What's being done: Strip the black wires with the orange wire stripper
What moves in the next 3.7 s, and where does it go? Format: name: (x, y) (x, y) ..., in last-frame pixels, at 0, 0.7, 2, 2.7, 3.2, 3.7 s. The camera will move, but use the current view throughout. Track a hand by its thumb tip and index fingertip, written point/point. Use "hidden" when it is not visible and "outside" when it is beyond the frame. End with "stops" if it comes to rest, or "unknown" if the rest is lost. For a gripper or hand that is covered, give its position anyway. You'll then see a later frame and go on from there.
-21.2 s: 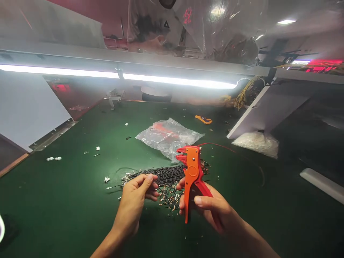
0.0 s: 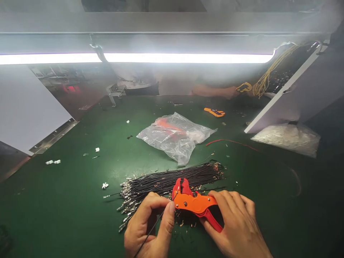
orange and red wire stripper: (199, 204) (214, 217) (208, 224) (221, 211) (230, 202) (219, 220)
single black wire: (150, 233) hidden outside outside (169, 257) (152, 249)
left hand: (171, 203)/(176, 210) (180, 211)/(185, 220) (188, 226)/(189, 255) unknown
right hand: (207, 214)/(207, 197) outside/(194, 233) outside unknown

